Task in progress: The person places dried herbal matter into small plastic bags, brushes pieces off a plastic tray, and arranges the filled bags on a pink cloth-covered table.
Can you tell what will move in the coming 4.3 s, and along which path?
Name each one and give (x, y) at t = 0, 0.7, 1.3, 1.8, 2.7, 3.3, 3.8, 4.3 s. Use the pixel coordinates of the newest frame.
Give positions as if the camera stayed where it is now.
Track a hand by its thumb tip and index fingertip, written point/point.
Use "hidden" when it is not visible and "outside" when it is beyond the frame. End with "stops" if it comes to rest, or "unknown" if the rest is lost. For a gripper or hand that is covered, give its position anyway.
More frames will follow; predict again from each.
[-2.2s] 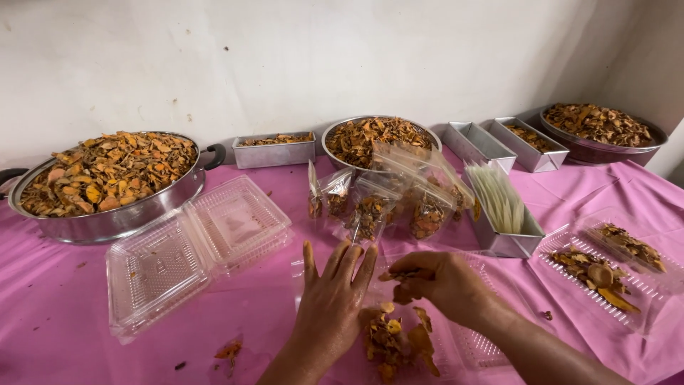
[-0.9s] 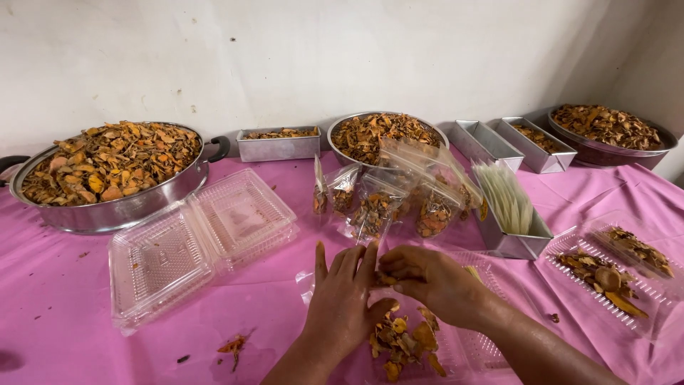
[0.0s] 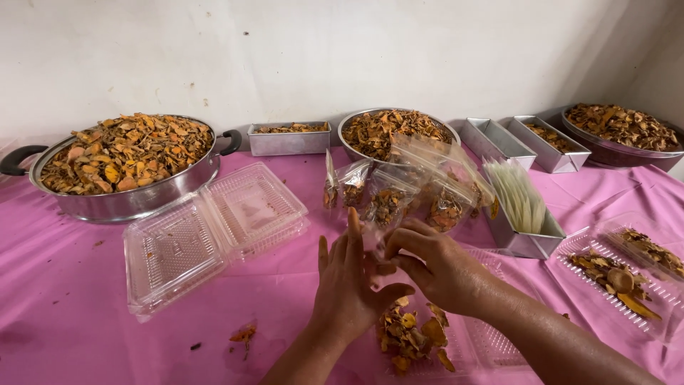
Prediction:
small clear zip bag: (372, 257) (378, 270) (365, 268) (369, 265) (381, 271) (381, 267) (379, 267) (370, 245)
pinch of dried herb slices: hidden hidden (389, 324) (409, 296) (404, 261) (394, 264) (377, 271) (368, 247)
left hand: (418, 292)/(350, 213) (403, 293)/(377, 229) (363, 276)/(360, 225) (374, 284)/(367, 227) (382, 290)/(377, 236) (386, 285)/(380, 233) (387, 276)/(372, 225) (386, 258)/(342, 203)
right hand: (390, 258)/(388, 263) (390, 270)/(393, 276) (404, 344)/(377, 317) (412, 301)/(398, 286) (409, 261)/(399, 250) (402, 263)/(393, 243) (408, 284)/(404, 262) unknown

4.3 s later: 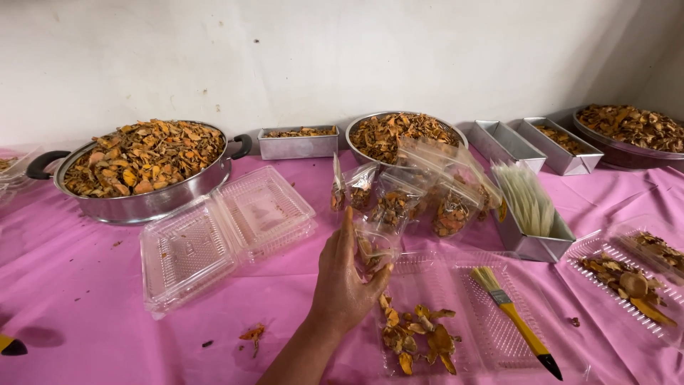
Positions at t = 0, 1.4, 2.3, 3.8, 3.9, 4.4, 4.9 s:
small clear zip bag: (372, 252) (367, 255) (378, 266) (378, 277) (378, 272) (382, 271) (387, 270)
pinch of dried herb slices: (404, 326) (393, 323) (380, 264) hidden hidden hidden hidden
left hand: (388, 266)/(344, 210) (381, 271)/(352, 217) (387, 285)/(366, 228) (397, 289)/(368, 226) (400, 288)/(362, 224) (395, 292)/(367, 226) (391, 291)/(378, 232)

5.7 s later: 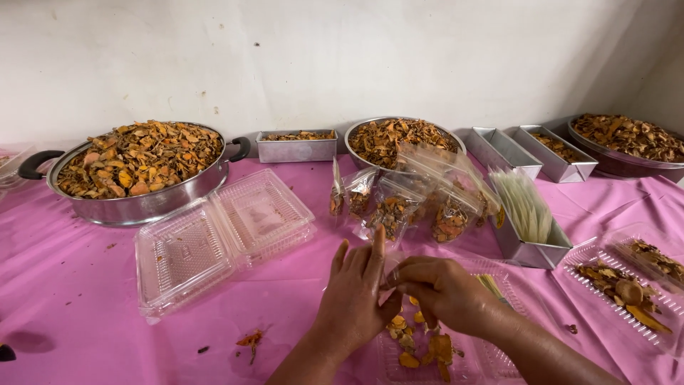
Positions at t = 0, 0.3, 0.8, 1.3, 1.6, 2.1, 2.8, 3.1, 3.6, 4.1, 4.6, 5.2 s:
small clear zip bag: (387, 282) (388, 283) (374, 269) (375, 264) (381, 265) (377, 267) (374, 274) (377, 275) (378, 272) (381, 269) (383, 274) (391, 279)
pinch of dried herb slices: (401, 329) (401, 329) (401, 329) (396, 317) (417, 265) (389, 255) hidden hidden hidden hidden hidden hidden
pinch of dried herb slices: (440, 350) (440, 350) (440, 350) (440, 350) (440, 350) (440, 350) (440, 350) (440, 350) (432, 347) (426, 280) (391, 259) (401, 269)
left hand: (402, 294)/(380, 230) (407, 300)/(380, 229) (380, 281)/(359, 220) (383, 277)/(366, 224) (388, 280)/(367, 225) (391, 281)/(369, 229) (397, 289)/(385, 242) (403, 291)/(385, 239) (398, 288)/(364, 223) (408, 289)/(362, 223) (402, 288)/(367, 223) (407, 295)/(382, 229)
right hand: (399, 287)/(388, 292) (403, 285)/(400, 292) (397, 331)/(372, 288) (399, 316)/(389, 320) (420, 264)/(411, 263) (393, 258)/(377, 243) (389, 287)/(383, 291) (393, 287)/(386, 296) (438, 353)/(402, 324) (429, 286)/(417, 278) (401, 262)/(393, 249) (411, 272)/(401, 263)

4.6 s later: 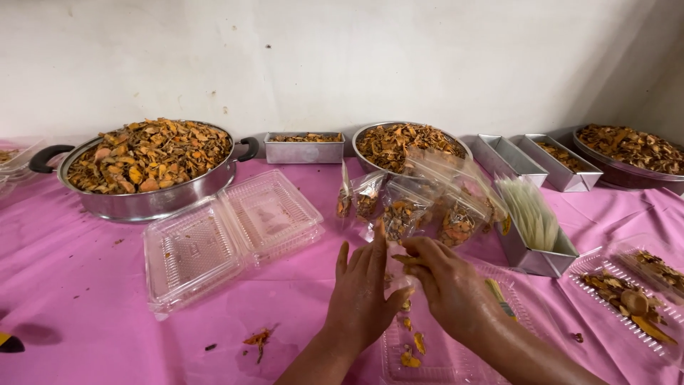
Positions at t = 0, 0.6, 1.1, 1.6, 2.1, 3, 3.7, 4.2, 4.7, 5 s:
small clear zip bag: (392, 276) (399, 281) (397, 275) (397, 272) (398, 272) (390, 271) (403, 282) (397, 290) (372, 246) (373, 249)
pinch of dried herb slices: (404, 260) (413, 270) (403, 275) (401, 270) (414, 270) (393, 265) hidden hidden hidden hidden
left hand: (410, 291)/(378, 225) (415, 297)/(392, 231) (414, 291)/(382, 228) (427, 294)/(381, 228) (424, 294)/(382, 227) (424, 293)/(366, 222) (405, 274)/(410, 248) (395, 263)/(408, 254) (355, 236)/(363, 219) (360, 238)/(367, 220)
right hand: (411, 264)/(402, 251) (419, 274)/(410, 265) (412, 272)/(408, 268) (416, 295)/(405, 274) (434, 271)/(427, 260) (415, 266)/(399, 256) (429, 273)/(418, 266) (421, 286)/(418, 289) (406, 338)/(384, 295) (397, 352)/(383, 353)

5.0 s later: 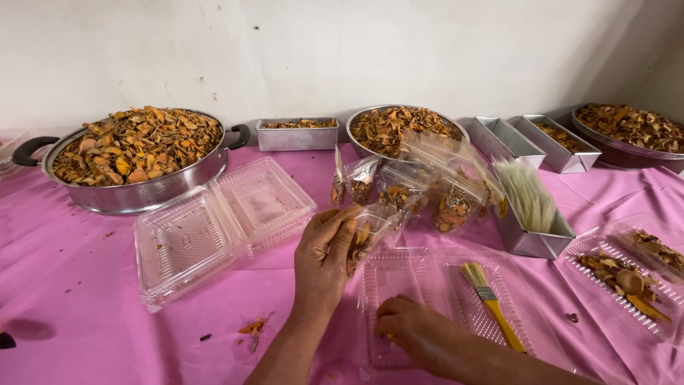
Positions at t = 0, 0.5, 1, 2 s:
small clear zip bag: (364, 236) (368, 240) (375, 256) (362, 249)
few yellow herb scraps: (389, 334) (417, 252) (376, 246) (363, 238)
left hand: (351, 225)/(358, 207) (355, 231)/(363, 214) (364, 235)/(373, 222) (334, 223)/(346, 210)
right hand: (391, 339)/(377, 339) (419, 265)/(410, 257) (387, 232)/(377, 228) (403, 313)/(399, 319)

